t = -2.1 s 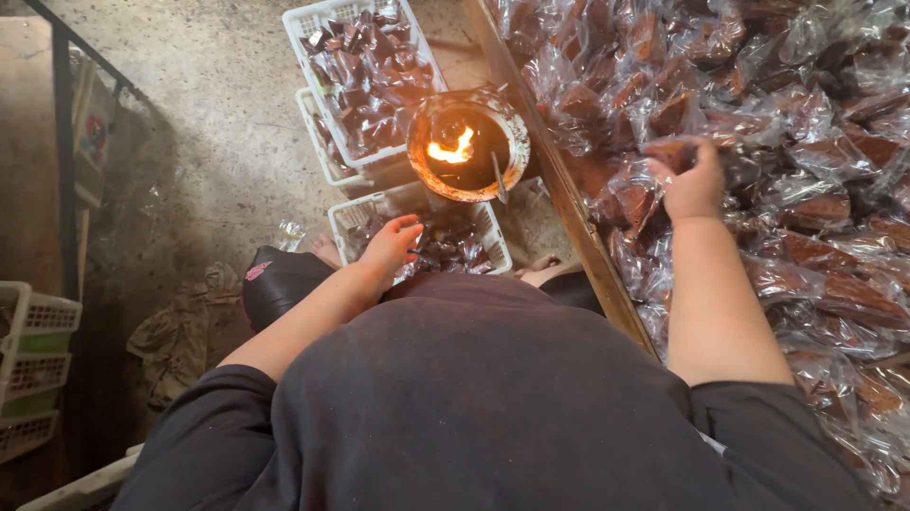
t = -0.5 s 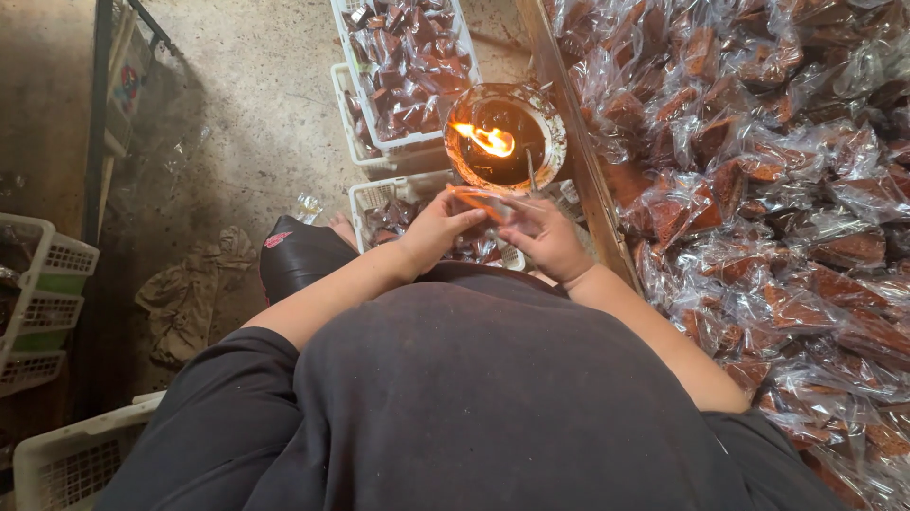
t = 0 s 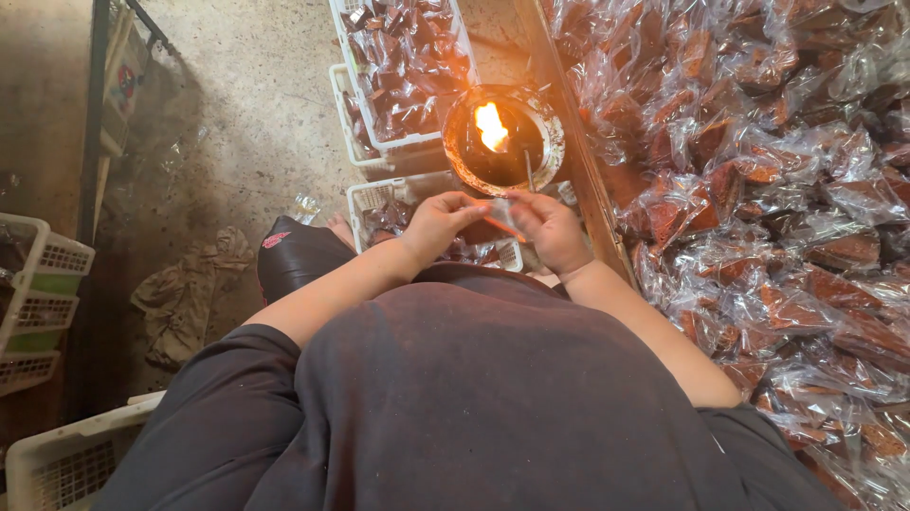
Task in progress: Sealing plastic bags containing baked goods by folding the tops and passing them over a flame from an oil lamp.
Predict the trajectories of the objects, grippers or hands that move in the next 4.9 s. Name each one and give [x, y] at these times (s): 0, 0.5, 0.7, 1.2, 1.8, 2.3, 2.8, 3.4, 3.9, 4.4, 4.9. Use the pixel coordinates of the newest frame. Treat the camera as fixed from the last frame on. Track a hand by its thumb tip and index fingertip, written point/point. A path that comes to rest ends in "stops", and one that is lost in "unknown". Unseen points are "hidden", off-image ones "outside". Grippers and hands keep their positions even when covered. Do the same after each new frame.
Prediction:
brown cake wedge in clear bag: [496, 217] [500, 202] [490, 196] [499, 193] [482, 213] [472, 208] [495, 197] [475, 208] hidden hidden hidden
brown cake wedge in clear bag: hidden hidden hidden hidden hidden hidden hidden hidden [686, 193] [700, 171] [493, 194]
left hand: [486, 210]/[481, 213] [497, 233]/[489, 219] [494, 219]/[489, 224] [489, 195]/[498, 221] [484, 204]/[477, 187] [472, 197]/[470, 183] [479, 215]/[482, 225] [468, 196]/[461, 171] [460, 208]/[440, 196] [479, 207]/[478, 199] [486, 213]/[479, 176]
right hand: [509, 209]/[507, 192] [545, 171]/[536, 173] [521, 178]/[513, 175] [506, 170]/[500, 179] [492, 200]/[507, 225] [561, 190]/[553, 181] [503, 171]/[503, 181] [478, 205]/[491, 220] [660, 194]/[688, 177] [694, 178]/[731, 170] [516, 212]/[534, 191]

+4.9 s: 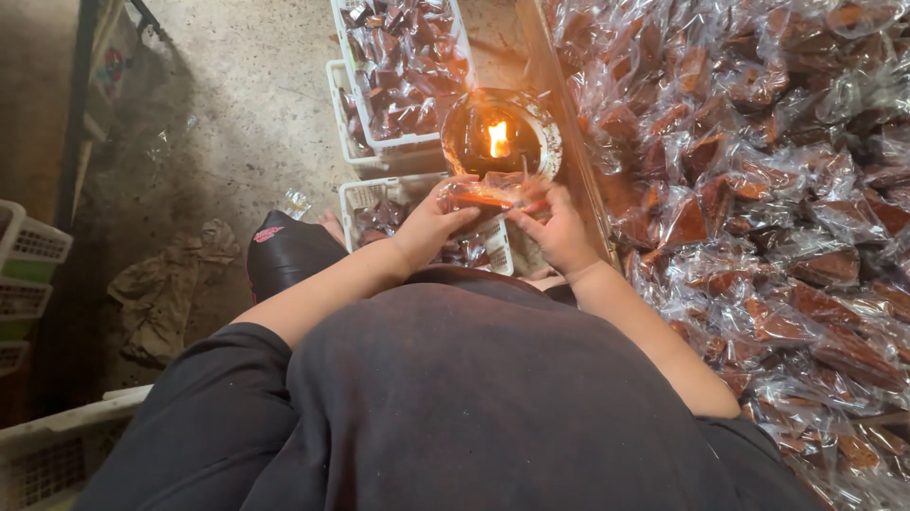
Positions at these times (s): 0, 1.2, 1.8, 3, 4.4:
brown cake wedge in clear bag: [486, 196] [484, 217] [473, 214] [484, 206] [505, 202]
left hand: [478, 215]/[472, 178] [475, 208]/[471, 205] [458, 196]/[452, 197] [470, 206]/[465, 202] [498, 227]/[502, 198]
right hand: [508, 215]/[526, 195] [505, 214]/[497, 200] [505, 211]/[511, 211] [504, 171]/[505, 186] [510, 227]/[541, 169]

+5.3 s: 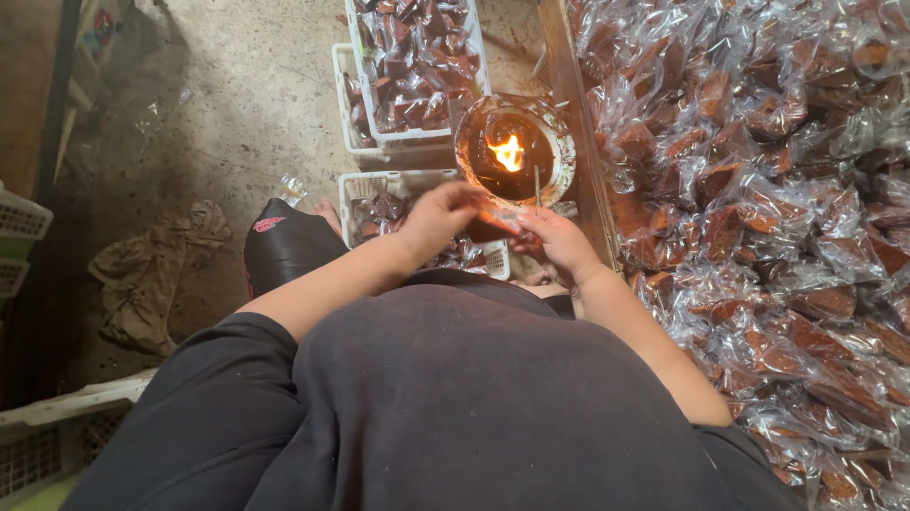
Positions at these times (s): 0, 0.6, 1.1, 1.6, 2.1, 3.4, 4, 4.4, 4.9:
brown cake wedge in clear bag: [493, 219] [508, 210] [482, 206] [453, 223] hidden hidden hidden hidden hidden
brown cake wedge in clear bag: hidden hidden hidden hidden [722, 212] [494, 220] [487, 231] [491, 221] [497, 208]
left hand: [474, 214]/[485, 193] [500, 228]/[498, 231] [476, 202]/[470, 186] [457, 216]/[431, 196] [467, 224]/[456, 209] [489, 219]/[490, 207] [484, 213]/[480, 216] [476, 213]/[475, 189] [502, 229]/[498, 238]
right hand: [517, 221]/[518, 223] [519, 182]/[510, 187] [512, 196]/[509, 210] [579, 200]/[584, 206] [684, 222]/[732, 219] [510, 229]/[515, 228] [515, 217]/[539, 172] [510, 212]/[507, 225] [513, 197]/[512, 200]

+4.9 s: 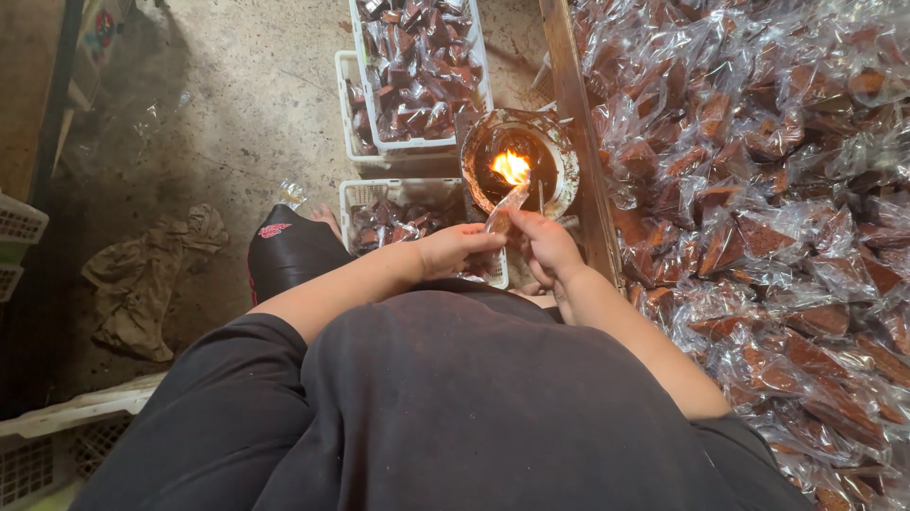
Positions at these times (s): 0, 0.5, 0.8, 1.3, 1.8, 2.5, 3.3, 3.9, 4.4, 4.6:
brown cake wedge in clear bag: [502, 217] [498, 223] [492, 241] hidden hidden hidden hidden hidden hidden hidden
brown cake wedge in clear bag: hidden hidden hidden hidden [622, 220] [504, 231] [503, 241] [498, 232] [507, 223] [494, 225]
left hand: [507, 239]/[502, 247] [489, 223]/[488, 218] [493, 224]/[490, 215] [467, 226]/[453, 220] [514, 265]/[518, 217] [493, 235]/[481, 208] [488, 226]/[481, 229] [500, 261]/[489, 241] [500, 231]/[498, 242] [492, 226]/[484, 222]
right hand: [519, 207]/[517, 209] [523, 197]/[525, 212] [516, 230]/[515, 250] [620, 270]/[617, 245] [599, 236]/[611, 220] [524, 234]/[531, 232] [537, 219]/[530, 203] [556, 200]/[552, 209] [517, 187]/[513, 202] [518, 195]/[514, 214]

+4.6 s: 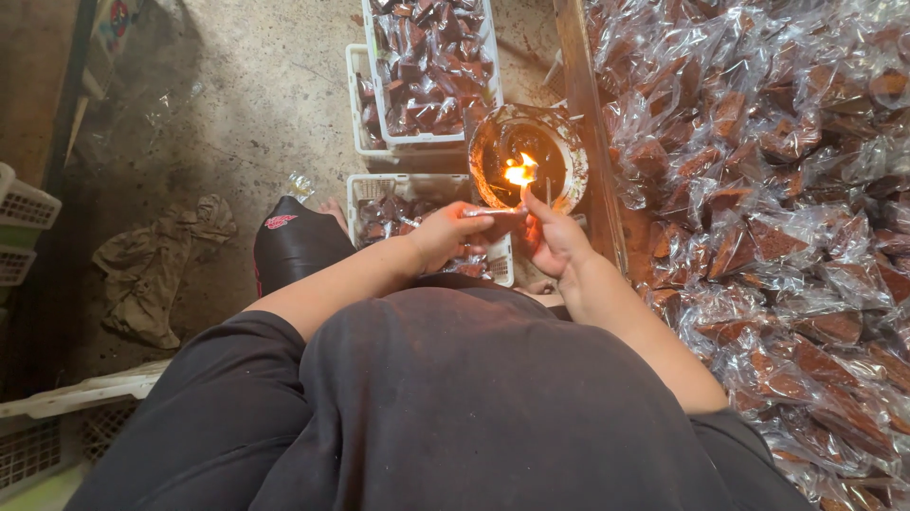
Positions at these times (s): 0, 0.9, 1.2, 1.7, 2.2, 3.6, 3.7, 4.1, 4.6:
brown cake wedge in clear bag: [731, 250] [737, 233] [688, 203] [529, 236] [508, 228] [515, 216] [515, 218] [501, 238] hidden
left hand: [498, 221]/[490, 217] [472, 225]/[452, 210] [510, 249]/[507, 209] [507, 235]/[504, 224] [483, 206]/[477, 207] [508, 222]/[507, 247] [504, 226]/[501, 237] [506, 223]/[511, 204] [471, 223]/[449, 204]
right hand: [525, 190]/[520, 209] [704, 221]/[718, 220] [706, 189]/[704, 198] [547, 225]/[570, 180] [540, 238]/[542, 234] [535, 188]/[523, 200] [533, 181]/[518, 197] [506, 216]/[508, 259] [683, 240]/[716, 227]

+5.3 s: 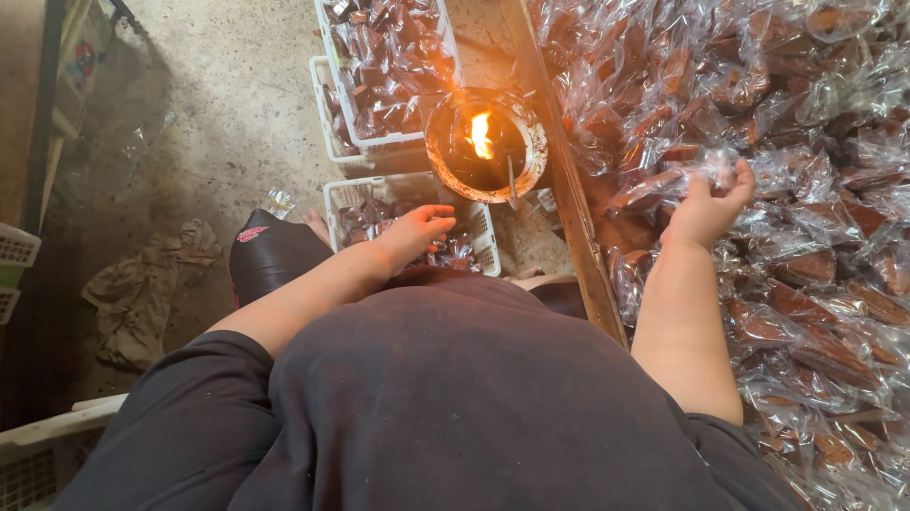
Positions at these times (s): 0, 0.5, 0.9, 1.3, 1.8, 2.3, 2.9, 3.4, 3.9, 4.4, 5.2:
brown cake wedge in clear bag: [697, 177] [625, 155] [484, 212] [481, 211] [468, 216] [475, 220] [476, 209] [467, 231] hidden hidden hidden
brown cake wedge in clear bag: [676, 165] [676, 165] [676, 165] [676, 165] [676, 165] [676, 165] [676, 165] [676, 165] [677, 166] [580, 151] [467, 222]
left hand: [451, 221]/[453, 212] [474, 218]/[472, 195] [482, 243]/[475, 201] [468, 226]/[455, 196] [452, 202]/[448, 199] [484, 247]/[475, 241] [469, 220]/[465, 227] [462, 214]/[468, 211] [443, 219]/[434, 215] [475, 229]/[457, 176] [468, 225]/[462, 210]
right hand: [702, 182]/[739, 163] [623, 154]/[659, 135] [482, 215]/[501, 189] [505, 204]/[557, 140] [505, 211]/[505, 220] [497, 197]/[497, 172] [487, 177]/[485, 188] [495, 204]/[489, 225] [655, 179]/[706, 155] [570, 170]/[577, 158] [493, 225]/[486, 207]

